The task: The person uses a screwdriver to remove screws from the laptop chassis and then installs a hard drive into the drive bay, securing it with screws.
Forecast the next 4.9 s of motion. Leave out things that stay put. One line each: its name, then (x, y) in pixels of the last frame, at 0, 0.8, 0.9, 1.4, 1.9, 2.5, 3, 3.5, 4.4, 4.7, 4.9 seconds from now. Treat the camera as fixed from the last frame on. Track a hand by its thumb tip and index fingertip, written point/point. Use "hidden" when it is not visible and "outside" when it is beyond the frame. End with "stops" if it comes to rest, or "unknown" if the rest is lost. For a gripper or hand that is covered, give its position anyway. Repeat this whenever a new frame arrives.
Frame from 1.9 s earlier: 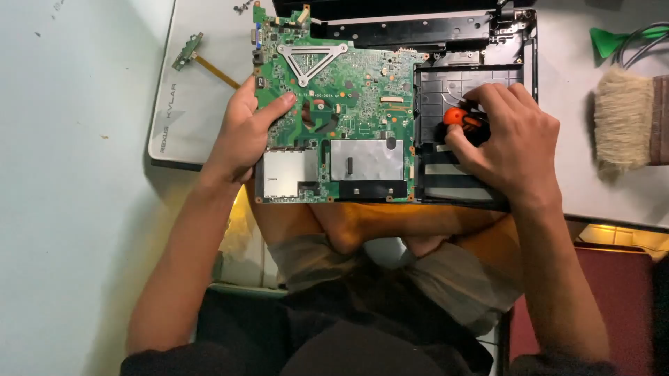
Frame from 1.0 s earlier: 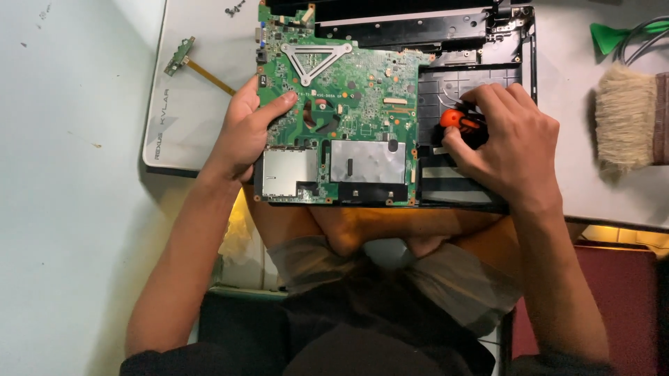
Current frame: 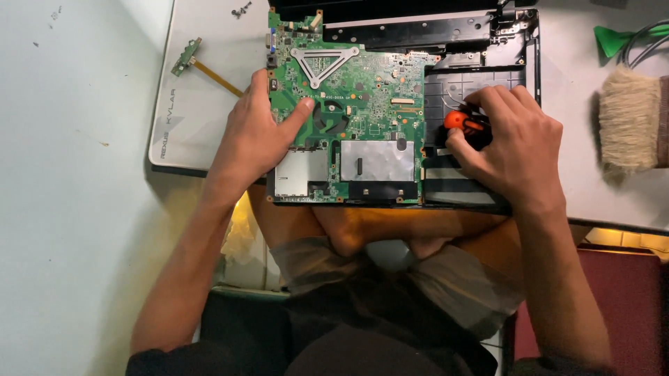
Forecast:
orange and black screwdriver: (466, 123) (465, 123) (466, 124) (468, 125) (465, 130) (463, 131) (467, 121) (609, 66) (495, 25) (453, 10) (369, 55)
left hand: (308, 100)/(278, 98) (312, 111)/(264, 77) (312, 110)/(265, 78) (300, 33)/(312, 2) (304, 29)/(308, 26) (282, 80)/(281, 54) (362, 153)/(366, 91) (378, 166)/(388, 97) (369, 156)/(372, 111) (368, 155)/(372, 113) (366, 151)/(367, 116)
right hand: (456, 131)/(472, 110) (454, 132)/(472, 107) (453, 133)/(471, 108) (453, 135)/(471, 110) (450, 139)/(470, 115) (451, 140)/(468, 116) (462, 126)/(476, 105) (615, 25)/(630, 21) unknown

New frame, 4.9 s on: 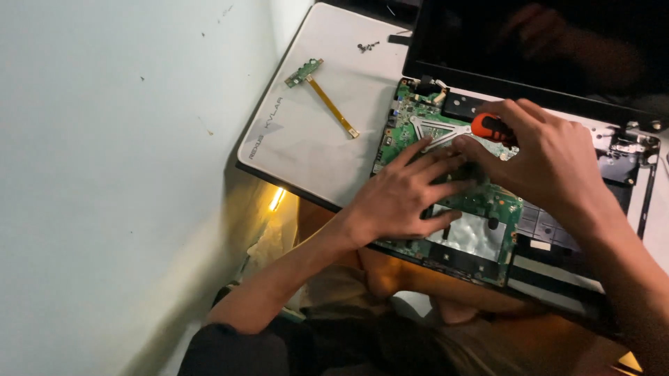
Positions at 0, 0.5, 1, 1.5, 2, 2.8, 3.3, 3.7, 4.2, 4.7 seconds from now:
orange and black screwdriver: (493, 129) (495, 144) (507, 146) outside outside outside outside (581, 52) (461, 6) (471, 11)
black Axioo laptop with hinged screen lid: (544, 57) (544, 57) (550, 53) (563, 68) (551, 65) (566, 85) (547, 178) (557, 189) stops
left hand: (461, 217)/(472, 184) (386, 30)/(384, 35) (439, 46)/(444, 7) (433, 22)/outside outside (360, 23)/(413, 58) (377, 83)/(404, 134) outside/(449, 26) (398, 29)/(405, 32) (408, 43)/(414, 41)
right hand: (467, 142)/(487, 112) (470, 158)/(487, 131) (483, 161)/(498, 134) outside/(665, 91) outside outside outside unknown

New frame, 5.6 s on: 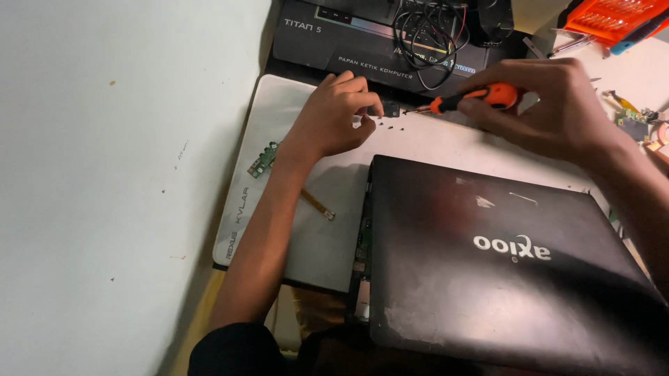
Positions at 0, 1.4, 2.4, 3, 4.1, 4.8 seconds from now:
orange and black screwdriver: (465, 101) outside hidden hidden (635, 220) (587, 265)
black Axioo laptop with hinged screen lid: (510, 266) (546, 275) (543, 117) (509, 94) (545, 155) (545, 155)
tiny black screw: (405, 112) (635, 209) hidden hidden hidden (528, 251)
left hand: (361, 116)/(374, 121) (450, 314)/(445, 283) (452, 312)/(458, 267) (448, 311)/(459, 262) (485, 278)/(468, 247) (518, 254)/(524, 244)
right hand: (464, 104)/(454, 89) (657, 328)/outside outside (643, 123)/(634, 136) (646, 218)/(642, 207) (586, 267)/(587, 257)

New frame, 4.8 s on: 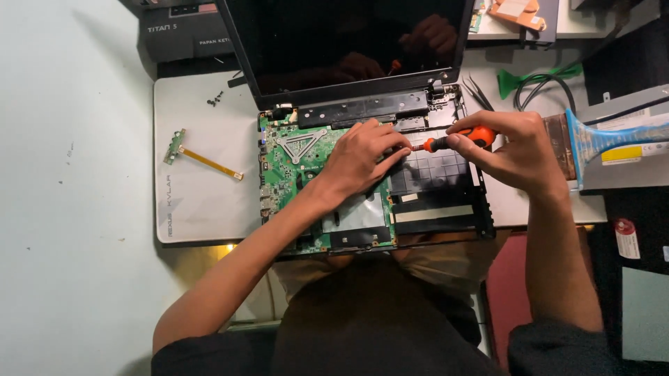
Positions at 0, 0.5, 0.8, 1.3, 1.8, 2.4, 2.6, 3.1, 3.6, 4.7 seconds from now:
orange and black screwdriver: (452, 141) (473, 143) (462, 152) (454, 145) (452, 147) (458, 145) (454, 147) (448, 150) (428, 147) (284, 111)
tiny black screw: (408, 149) (411, 149) (405, 153) (402, 147) (404, 151) (406, 150) (405, 151) (404, 154) (382, 155) hidden
left hand: (407, 157)/(409, 146) (405, 159)/(408, 148) (402, 157)/(402, 137) (402, 148)/(404, 135) (401, 156)/(404, 138) (402, 158)/(407, 141) (401, 157)/(407, 140) (400, 160)/(405, 147) (319, 116)/(326, 107) (317, 188)/(298, 152)
right hand: (449, 143)/(452, 134) (485, 137)/(482, 130) (468, 148)/(466, 142) (466, 139)/(460, 136) (465, 137)/(459, 140) (472, 134)/(467, 136) (471, 135)/(464, 139) (463, 144)/(460, 143) (426, 154)/(434, 137) (276, 116)/(282, 105)

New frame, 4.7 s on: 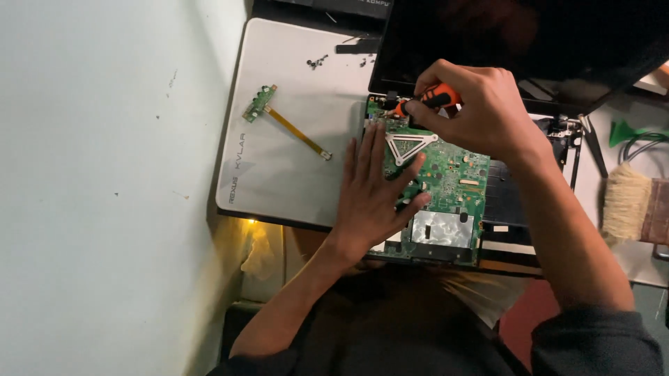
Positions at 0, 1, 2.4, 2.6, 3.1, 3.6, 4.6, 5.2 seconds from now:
orange and black screwdriver: (423, 102) (398, 94) hidden hidden (380, 99) (380, 92) (379, 78) hidden
right hand: (411, 106)/(422, 95) (383, 96)/(395, 89) (341, 74)/(408, 90) (371, 75)/(372, 63) (348, 63)/(405, 75) (361, 78)/(421, 93) (369, 75)/(400, 69) (377, 68)/(413, 97)

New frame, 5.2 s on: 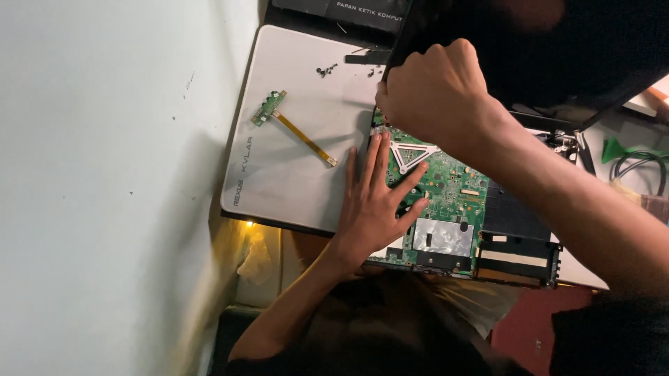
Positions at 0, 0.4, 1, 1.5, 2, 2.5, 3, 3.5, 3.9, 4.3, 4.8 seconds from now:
orange and black screwdriver: hidden hidden (399, 102) (388, 116) (388, 115) (388, 115) (388, 115) (388, 117) (416, 118) (447, 118) (564, 208)
right hand: (387, 78)/(420, 108) (379, 108)/(398, 102) (380, 108)/(430, 107) (390, 88)/(418, 98) (382, 108)/(406, 83) (394, 106)/(402, 89) (406, 101)/(399, 106) (396, 103)/(404, 110) (408, 101)/(409, 108) (432, 126)/(441, 110) (547, 209)/(556, 198)

